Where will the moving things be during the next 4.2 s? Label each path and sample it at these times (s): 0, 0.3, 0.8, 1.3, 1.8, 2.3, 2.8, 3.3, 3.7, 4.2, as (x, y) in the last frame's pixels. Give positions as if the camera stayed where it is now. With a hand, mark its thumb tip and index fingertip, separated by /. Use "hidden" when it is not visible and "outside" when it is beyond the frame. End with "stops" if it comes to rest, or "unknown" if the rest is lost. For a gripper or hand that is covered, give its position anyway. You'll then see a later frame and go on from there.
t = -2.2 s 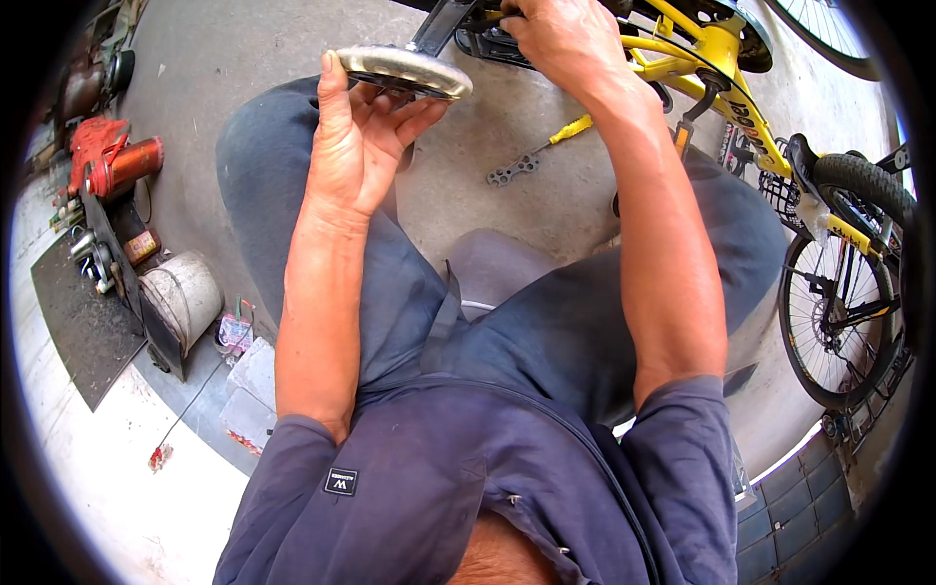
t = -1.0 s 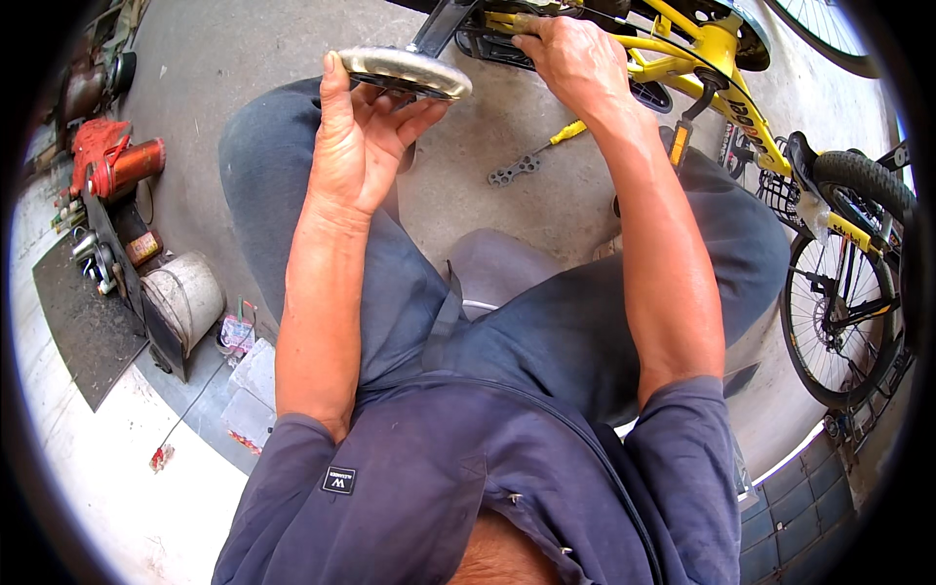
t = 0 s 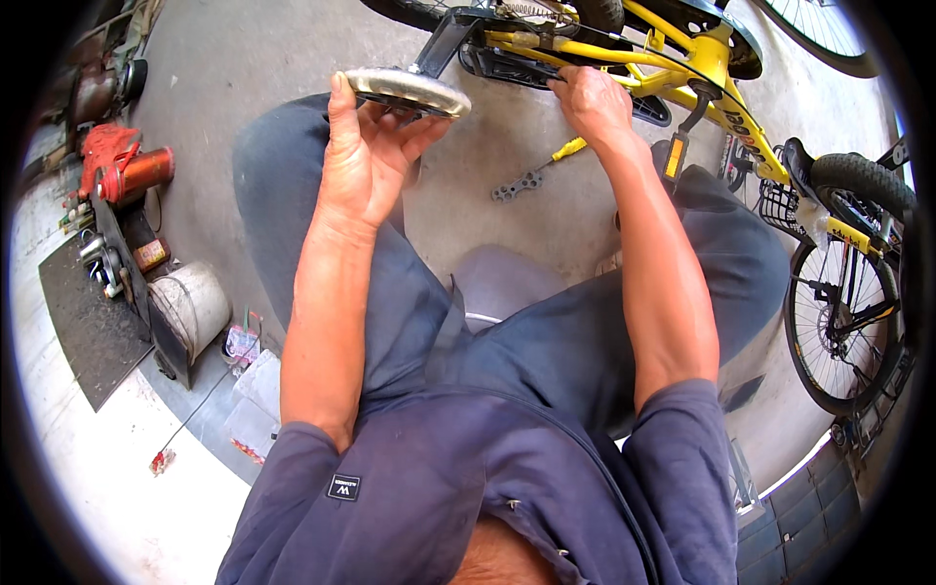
thin dark metal wrench: (532, 69) (536, 68) (535, 63) (529, 54) (521, 48) (493, 35) (480, 37) (510, 54) (517, 70) (526, 64)
right hand: (551, 82)/(561, 80) (558, 85)/(567, 85) (553, 74)/(563, 69) (550, 68)/(558, 60) (541, 59)/(548, 48) (508, 46)/(521, 45) (498, 45)/(511, 50) (529, 66)/(545, 61) (533, 82)/(545, 82) (545, 79)/(556, 75)

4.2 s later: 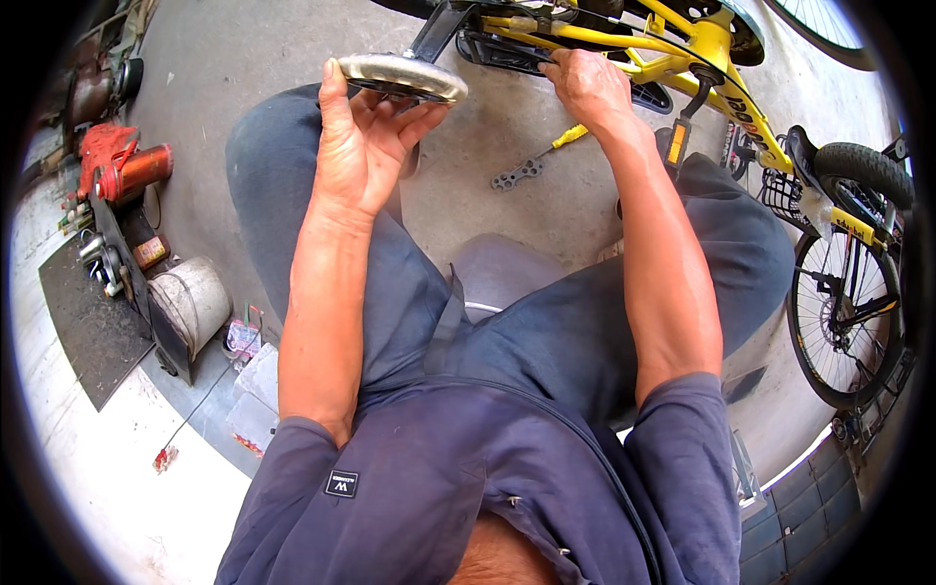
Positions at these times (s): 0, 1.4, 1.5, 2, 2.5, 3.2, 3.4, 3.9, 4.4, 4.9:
thin dark metal wrench: (524, 51) (499, 29) (496, 28) (491, 27) (519, 45) (536, 59) (532, 57) (531, 49) (528, 44) (513, 31)
right hand: (543, 66)/(555, 62) (513, 33)/(515, 19) (507, 31)/(509, 18) (507, 33)/(514, 30) (536, 59)/(549, 52) (557, 72)/(569, 71) (554, 73)/(566, 72) (552, 62)/(562, 54) (549, 55)/(562, 53) (529, 39)/(540, 32)

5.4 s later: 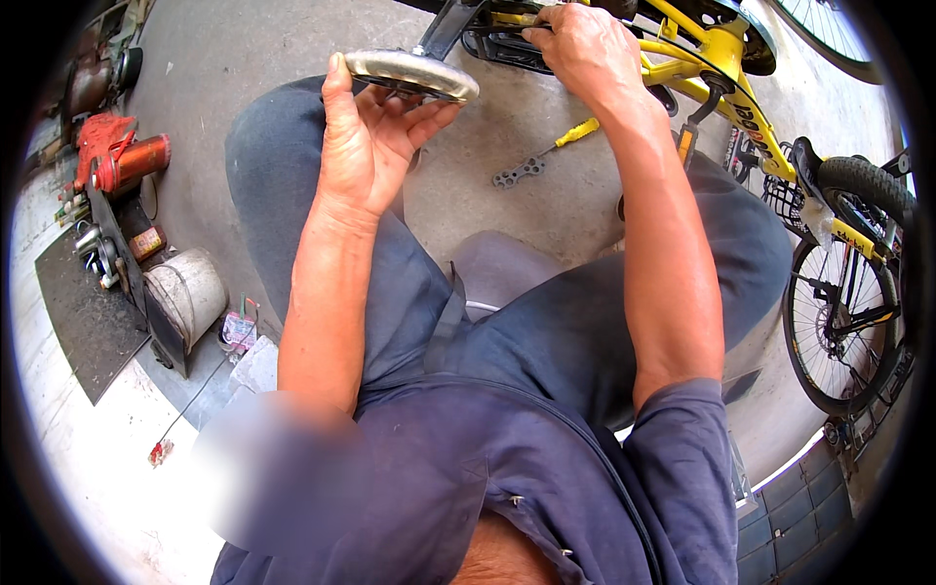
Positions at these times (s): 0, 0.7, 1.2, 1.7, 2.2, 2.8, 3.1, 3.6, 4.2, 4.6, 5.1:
thin dark metal wrench: (516, 26) (530, 55) (537, 56) (534, 45) (530, 36) (505, 24) (512, 26) (523, 39) (532, 55) (543, 53) (538, 45)
right hand: (537, 34)/(553, 38) (546, 67)/(562, 67) (558, 70)/(571, 69) (555, 61)/(561, 53) (549, 46)/(555, 33) (524, 29)/(534, 25) (531, 34)/(542, 33) (543, 49)/(554, 41) (546, 67)/(557, 66) (563, 69)/(573, 63) (558, 58)/(567, 46)

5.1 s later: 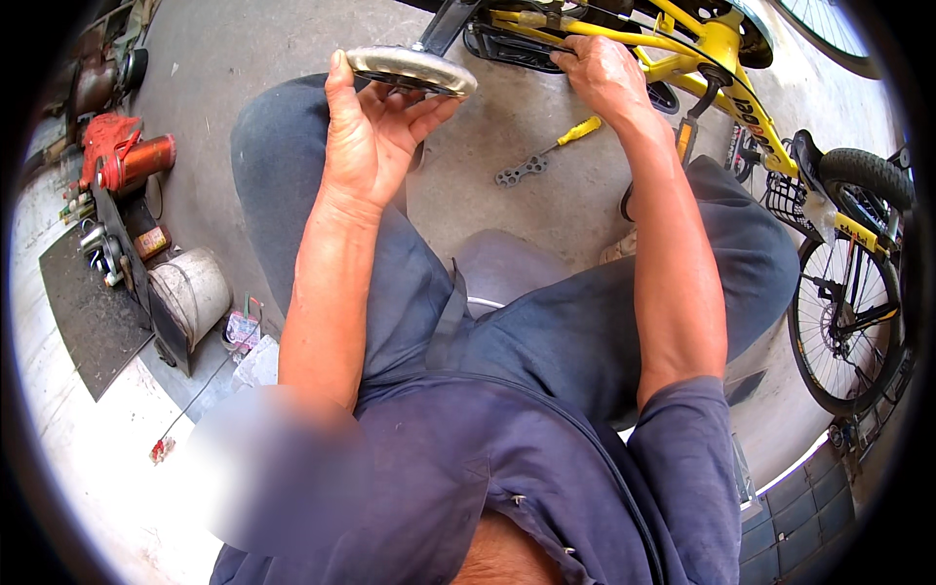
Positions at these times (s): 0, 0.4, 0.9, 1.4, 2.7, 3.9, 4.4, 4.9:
thin dark metal wrench: (537, 42) (532, 33) (530, 40) (526, 52) (535, 48) (512, 25) (514, 27) (530, 38)
right hand: (556, 55)/(566, 44) (549, 43)/(557, 28) (545, 53)/(555, 38) (543, 64)/(550, 60) (558, 63)/(562, 56) (531, 29)/(533, 13) (531, 30)/(537, 18) (544, 48)/(559, 43)

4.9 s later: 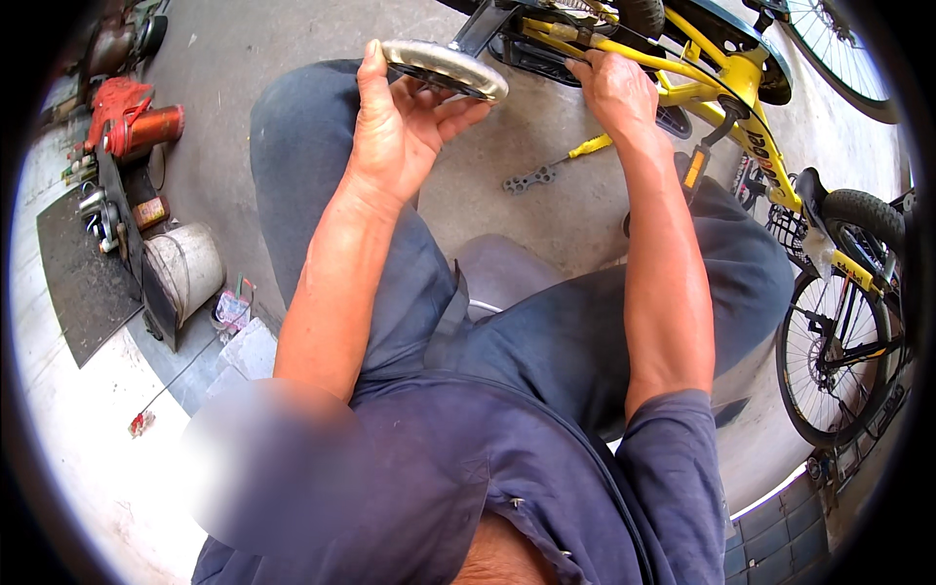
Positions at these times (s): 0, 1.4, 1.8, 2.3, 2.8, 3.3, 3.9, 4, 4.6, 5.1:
thin dark metal wrench: (556, 50) (554, 57) (559, 47) (553, 59) (540, 72) (558, 73) (561, 59) (560, 57) (556, 47) (545, 37)
right hand: (568, 61)/(583, 58) (575, 73)/(584, 70) (577, 61)/(585, 53) (568, 76)/(577, 68) (547, 90)/(558, 87) (577, 92)/(585, 94) (582, 76)/(589, 69) (583, 75)/(590, 68) (576, 62)/(585, 56) (561, 42)/(566, 27)

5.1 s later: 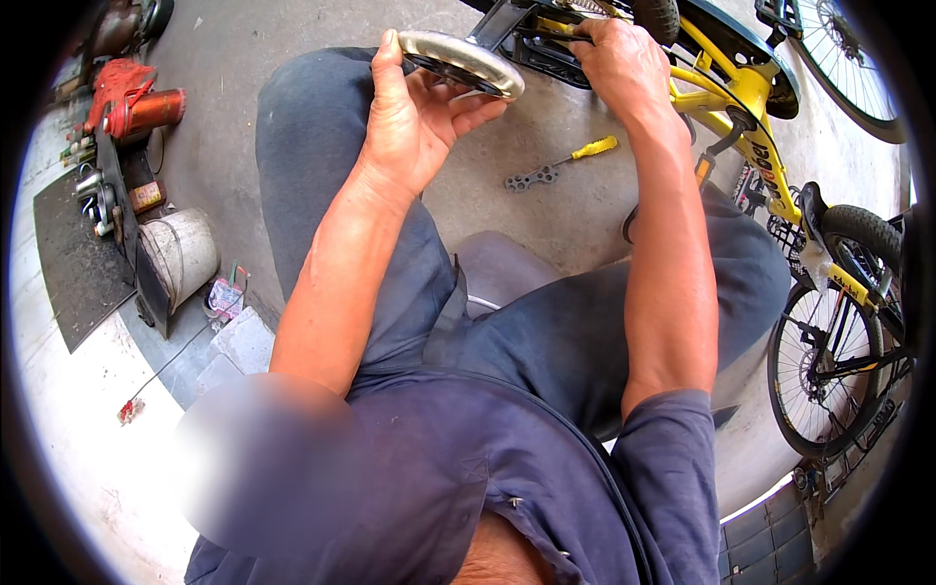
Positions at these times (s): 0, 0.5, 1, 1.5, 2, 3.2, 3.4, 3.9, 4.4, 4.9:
thin dark metal wrench: (559, 37) (563, 44) (566, 47) (564, 56) (560, 68) (576, 44) (566, 39) (551, 30) (557, 36) (557, 38)
right hand: (575, 43)/(581, 29) (577, 55)/(588, 43) (580, 61)/(594, 60) (576, 72)/(591, 71) (571, 82)/(584, 85) (595, 50)/(599, 44) (585, 42)/(588, 36) (562, 32)/(569, 23) (573, 38)/(581, 32) (574, 44)/(584, 43)

